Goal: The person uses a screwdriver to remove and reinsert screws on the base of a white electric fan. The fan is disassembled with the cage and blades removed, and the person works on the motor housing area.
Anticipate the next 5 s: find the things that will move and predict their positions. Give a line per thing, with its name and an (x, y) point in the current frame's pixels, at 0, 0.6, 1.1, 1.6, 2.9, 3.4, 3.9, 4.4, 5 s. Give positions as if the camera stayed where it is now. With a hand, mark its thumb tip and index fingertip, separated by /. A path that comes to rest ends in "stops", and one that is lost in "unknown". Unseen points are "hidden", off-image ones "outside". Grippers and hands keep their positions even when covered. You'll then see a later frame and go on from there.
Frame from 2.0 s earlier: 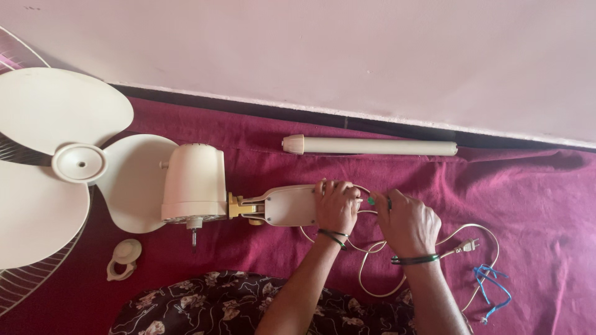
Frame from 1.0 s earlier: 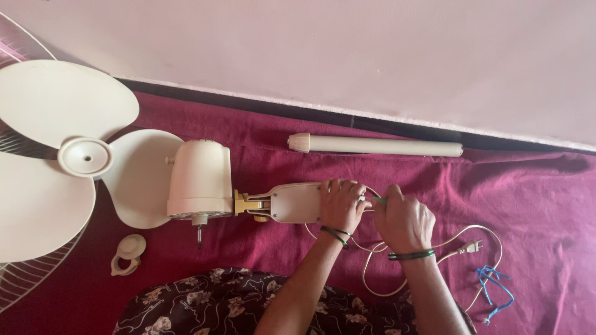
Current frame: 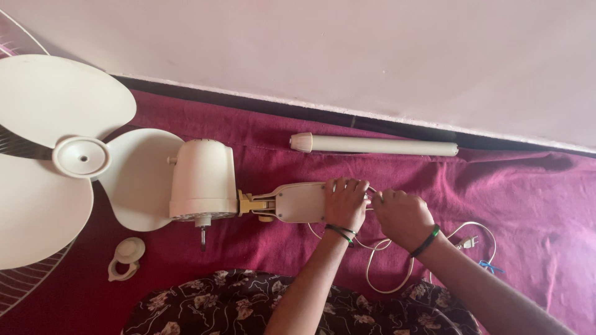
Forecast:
green-handled screwdriver: (376, 198) (381, 200) (384, 199) (387, 199) (388, 197) (385, 198) (384, 201) (381, 196) (381, 198)
right hand: (385, 208)/(385, 199) (389, 212)/(382, 200) (388, 201)/(389, 202) (388, 192)/(394, 199) (385, 197)/(390, 192) (384, 191)/(395, 192) (388, 195)/(398, 200) (380, 199)/(392, 200) (390, 202)/(390, 198)

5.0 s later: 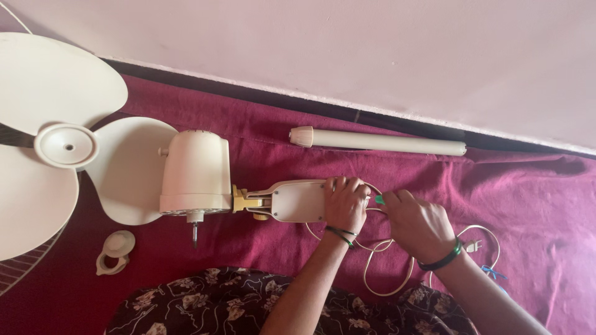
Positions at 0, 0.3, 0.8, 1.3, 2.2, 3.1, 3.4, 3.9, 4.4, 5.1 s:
green-handled screwdriver: (380, 200) (381, 193) (382, 201) (389, 212) (395, 209) (395, 213) (388, 206) (389, 200) (383, 203) (381, 200)
left hand: (366, 196)/(366, 192) (370, 201)/(367, 188) (372, 198)/(366, 192) (372, 196)/(366, 181) (374, 197)/(368, 179) (371, 196)/(369, 181) (368, 196)/(369, 196) stops
right hand: (389, 205)/(389, 201) (385, 186)/(400, 193) (396, 216)/(390, 201) (388, 206)/(391, 222) (390, 201)/(390, 200) (393, 204)/(387, 206) (389, 214)/(386, 200) (385, 192)/(387, 194) (389, 209)/(387, 201) (393, 209)/(386, 201)

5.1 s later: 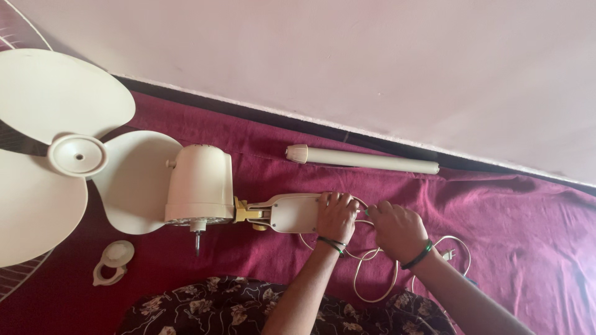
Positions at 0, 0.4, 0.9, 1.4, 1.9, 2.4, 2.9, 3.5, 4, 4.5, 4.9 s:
right hand: (379, 219)/(372, 212) (372, 206)/(378, 213) (373, 218)/(375, 214) (372, 217)/(376, 205) (370, 207)/(379, 203) (367, 209)/(381, 213) (376, 219)/(386, 208) (371, 210)/(386, 210) (377, 201)/(390, 208) (381, 214)/(385, 217) (380, 225)/(383, 207)

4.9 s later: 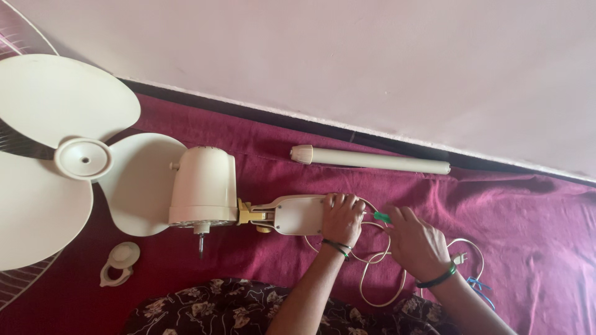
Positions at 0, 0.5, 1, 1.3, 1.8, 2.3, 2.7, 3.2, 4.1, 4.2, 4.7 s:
green-handled screwdriver: (381, 216) (385, 210) (375, 213) (403, 218) (454, 229) (453, 222) (449, 219) (411, 215) (374, 250) (373, 255) (370, 256)
white fan motor and switch housing assembly: (252, 209) (252, 209) (252, 209) (252, 209) (246, 207) (249, 205) (253, 207) (247, 206) (250, 234) (251, 238) (252, 240)
left hand: (362, 211)/(360, 205) (364, 211)/(359, 205) (365, 218)/(359, 200) (363, 218)/(357, 195) (352, 209)/(348, 202) (349, 207)/(349, 202) (355, 211)/(350, 203) (347, 205)/(341, 193) (339, 235)/(330, 210) (342, 238)/(333, 212) (344, 241)/(334, 214)
right hand: (386, 228)/(390, 210) (383, 212)/(392, 207) (379, 204)/(386, 208) (419, 221)/(407, 216) (461, 240)/(454, 236) (459, 235)/(454, 228) (457, 232)/(447, 220) (421, 229)/(414, 217) (372, 253)/(374, 247) (371, 256)/(373, 249) (367, 257)/(368, 248)

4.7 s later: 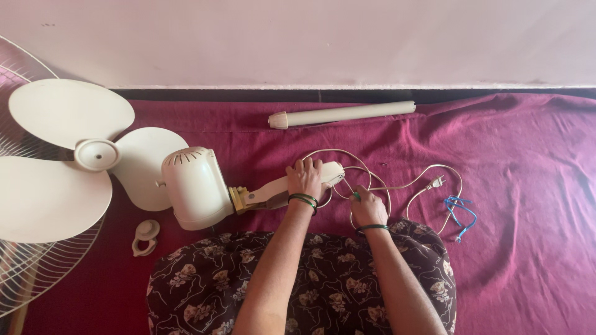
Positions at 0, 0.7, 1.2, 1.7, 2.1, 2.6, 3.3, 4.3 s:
green-handled screwdriver: (356, 195) (345, 186) (347, 183) (350, 196) (349, 183) (351, 195) (349, 188) (344, 181)
right hand: (352, 196)/(353, 189) (350, 193)/(346, 194) (353, 196)/(354, 190) (350, 188)/(337, 189) (353, 189)/(349, 176) (350, 188)/(343, 182) (352, 190)/(348, 181) (353, 196)/(346, 177)

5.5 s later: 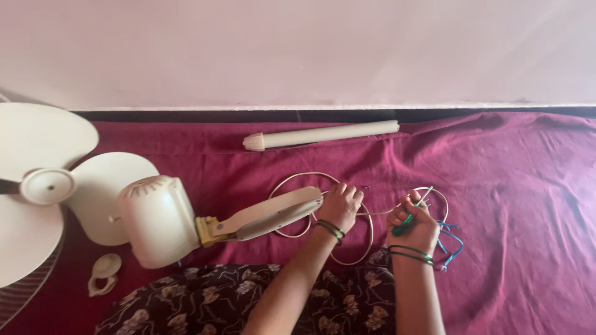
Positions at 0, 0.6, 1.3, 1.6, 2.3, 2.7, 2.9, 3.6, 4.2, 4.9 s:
green-handled screwdriver: (411, 212) (409, 205) (386, 203) (379, 202) (381, 200) (380, 200) (379, 201) (342, 202) (333, 192) (329, 191)
white fan motor and switch housing assembly: (213, 228) (213, 228) (213, 198) (215, 195) (215, 192) (215, 191) (215, 192) (212, 194) stops
left hand: (357, 202)/(357, 192) (365, 186)/(363, 183) (297, 191)/(295, 188) (306, 189)/(304, 187) (316, 188)/(317, 185) stops
right hand: (410, 205)/(413, 195) (408, 199)/(410, 187) (386, 196)/(385, 186) (380, 194)/(377, 183) (381, 192)/(379, 181) (380, 193)/(377, 181) (381, 192)/(377, 180) (344, 202)/(343, 194) (336, 193)/(332, 187) (334, 192)/(333, 191)

